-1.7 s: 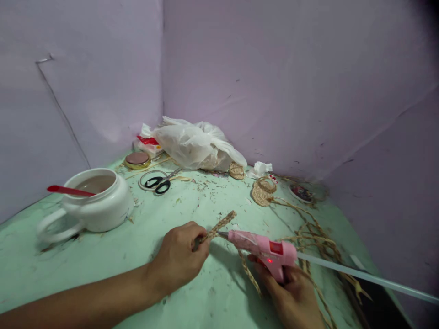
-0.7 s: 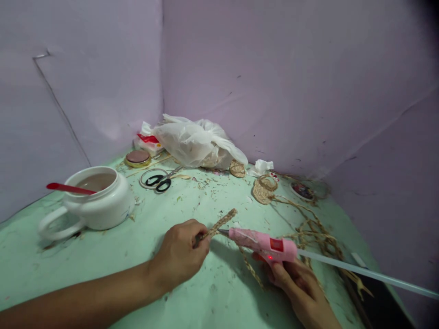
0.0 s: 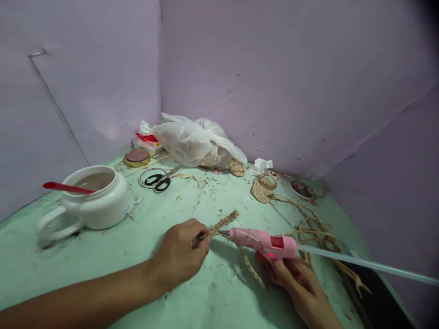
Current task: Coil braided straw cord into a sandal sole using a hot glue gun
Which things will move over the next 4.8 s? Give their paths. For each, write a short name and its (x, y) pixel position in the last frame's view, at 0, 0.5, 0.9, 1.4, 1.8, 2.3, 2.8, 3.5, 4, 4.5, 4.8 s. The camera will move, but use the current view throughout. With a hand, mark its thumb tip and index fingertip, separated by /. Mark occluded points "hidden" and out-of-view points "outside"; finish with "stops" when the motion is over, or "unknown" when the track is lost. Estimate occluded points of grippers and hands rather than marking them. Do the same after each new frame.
pink hot glue gun: (270, 247) (274, 246) (274, 245) (275, 244) (279, 243) (284, 240) (289, 237) (290, 237) (289, 235) (268, 215) (261, 211)
braided straw cord sole: (217, 227) (217, 226) (217, 226) (217, 225) (217, 226) (218, 223) (218, 223) (219, 223) (220, 224) (216, 233) (212, 246)
left hand: (206, 238)/(208, 242) (207, 237)/(208, 242) (208, 236)/(208, 242) (208, 236)/(208, 242) (208, 236)/(208, 241) (208, 235)/(208, 240) (209, 235)/(208, 241) (208, 235)/(208, 241) (208, 235)/(209, 240) (201, 245)/(201, 250) (195, 256)/(194, 261)
right hand: (272, 258)/(261, 262) (273, 260)/(261, 255) (273, 260)/(263, 254) (274, 259)/(264, 256) (277, 258)/(266, 254) (282, 256)/(272, 251) (285, 253)/(277, 253) (288, 250)/(278, 251) (289, 249)/(276, 252) (270, 217)/(269, 232) (264, 226)/(264, 227)

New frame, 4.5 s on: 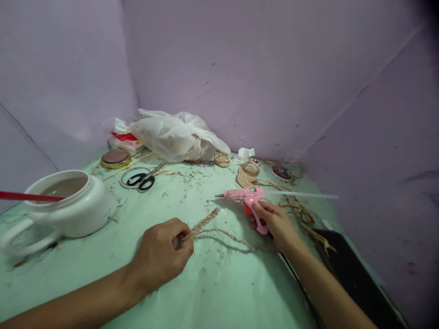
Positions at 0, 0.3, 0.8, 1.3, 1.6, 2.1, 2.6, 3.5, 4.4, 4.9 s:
braided straw cord sole: (202, 224) (199, 236) (199, 240) (201, 240) (201, 240) (200, 240) (201, 241) (211, 238) (212, 236) (208, 239)
left hand: (188, 237)/(189, 242) (183, 248)/(182, 253) (184, 249)/(185, 252) (186, 252)/(191, 250) (186, 252)/(193, 249) (187, 253)/(192, 252) (197, 247)/(193, 244) (198, 244)/(195, 249) (197, 245)/(195, 251) (197, 244)/(197, 247)
right hand: (251, 202)/(252, 215) (246, 211)/(247, 212) (218, 247)/(220, 252) (210, 244)/(221, 255) (210, 243)/(221, 257) (210, 239)/(214, 242) (211, 240)/(204, 218) (224, 240)/(225, 243) (228, 230)/(227, 226) (216, 250)/(207, 232)

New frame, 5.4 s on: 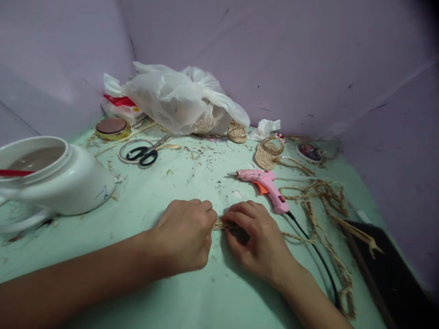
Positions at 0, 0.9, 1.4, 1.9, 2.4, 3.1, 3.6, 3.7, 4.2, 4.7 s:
braided straw cord sole: (219, 225) (207, 225) (208, 226) (203, 227) (202, 227) (214, 228) (210, 224) (216, 222) (285, 192) (331, 188)
left hand: (205, 232)/(206, 233) (202, 228)/(200, 231) (203, 228)/(202, 232) (184, 221)/(189, 214) (196, 229)/(194, 235) (193, 222)/(197, 209) (189, 218)/(192, 223) (195, 208)/(201, 213) (220, 167)/(227, 165) (232, 163)/(235, 163)
right hand: (232, 230)/(222, 224) (216, 231)/(209, 226) (216, 229)/(210, 227) (214, 234)/(210, 219) (213, 228)/(207, 227) (249, 243)/(244, 219) (232, 238)/(229, 233) (237, 239)/(235, 235) (296, 214)/(293, 219) (334, 201)/(337, 209)

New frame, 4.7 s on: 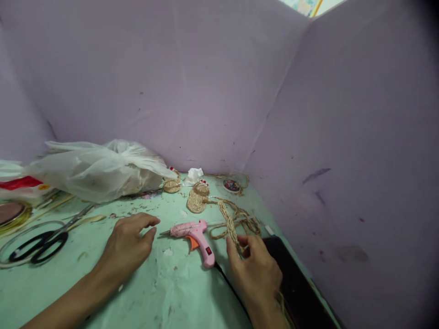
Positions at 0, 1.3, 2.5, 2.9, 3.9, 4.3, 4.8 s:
braided straw cord sole: (230, 225) (139, 317) (136, 318) (139, 317) outside outside outside
left hand: (153, 227)/(160, 224) (130, 320)/(141, 310) (125, 321)/(139, 312) (128, 321)/(143, 310) outside outside outside/(133, 321)
right hand: (232, 237)/(238, 242) (205, 250)/(208, 244) (199, 243)/(200, 240) outside outside (158, 326)/(154, 328) outside

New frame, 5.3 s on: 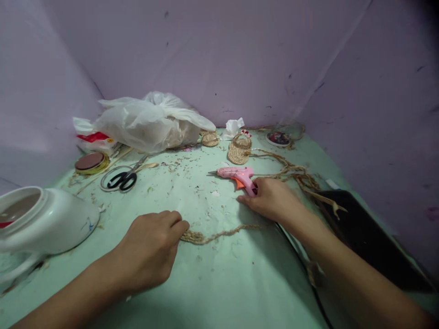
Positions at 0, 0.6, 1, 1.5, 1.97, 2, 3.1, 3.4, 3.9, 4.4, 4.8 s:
pink hot glue gun: (242, 176) (240, 176) (240, 192) (237, 196) (235, 196) (235, 196) (234, 196) (235, 196) (240, 189) (250, 187) (235, 193)
braided straw cord sole: (191, 226) (183, 211) (183, 212) (183, 211) (182, 211) (182, 211) (182, 211) (181, 212) (185, 212) (187, 225) (187, 225)
right hand: (243, 194)/(252, 196) (244, 192)/(233, 191) (243, 208)/(240, 208) (244, 208)/(239, 208) (242, 210)/(236, 209) (242, 210)/(236, 209) (241, 209)/(241, 210) (241, 210)/(240, 212) (243, 206)/(240, 206) (238, 202)/(233, 197) (237, 209)/(229, 201)

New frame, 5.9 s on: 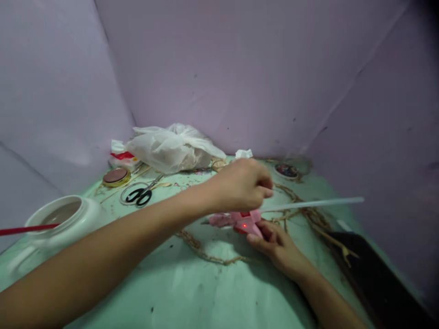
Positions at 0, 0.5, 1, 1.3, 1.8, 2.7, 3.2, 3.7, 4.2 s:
pink hot glue gun: (241, 221) (241, 224) (241, 227) (241, 228) (240, 229) (241, 231) (238, 230) (236, 231) (235, 222)
braided straw cord sole: (189, 240) (196, 240) (195, 243) (197, 244) (196, 246) (192, 245) (192, 245) (193, 247) (194, 248)
left hand: (262, 199)/(259, 205) (189, 238)/(195, 245) (188, 238)/(196, 241) (187, 239)/(198, 239) (183, 241)/(196, 240) (181, 239)/(179, 238) (181, 239)/(178, 241) (183, 240)/(180, 240) (184, 242)/(183, 240)
right hand: (243, 237)/(242, 235) (248, 241)/(244, 238) (250, 242)/(242, 238) (249, 243)/(241, 237) (246, 245)/(238, 240) (245, 245)/(239, 241) (239, 244)/(242, 249) (238, 244)/(242, 247) (238, 237)/(239, 238)

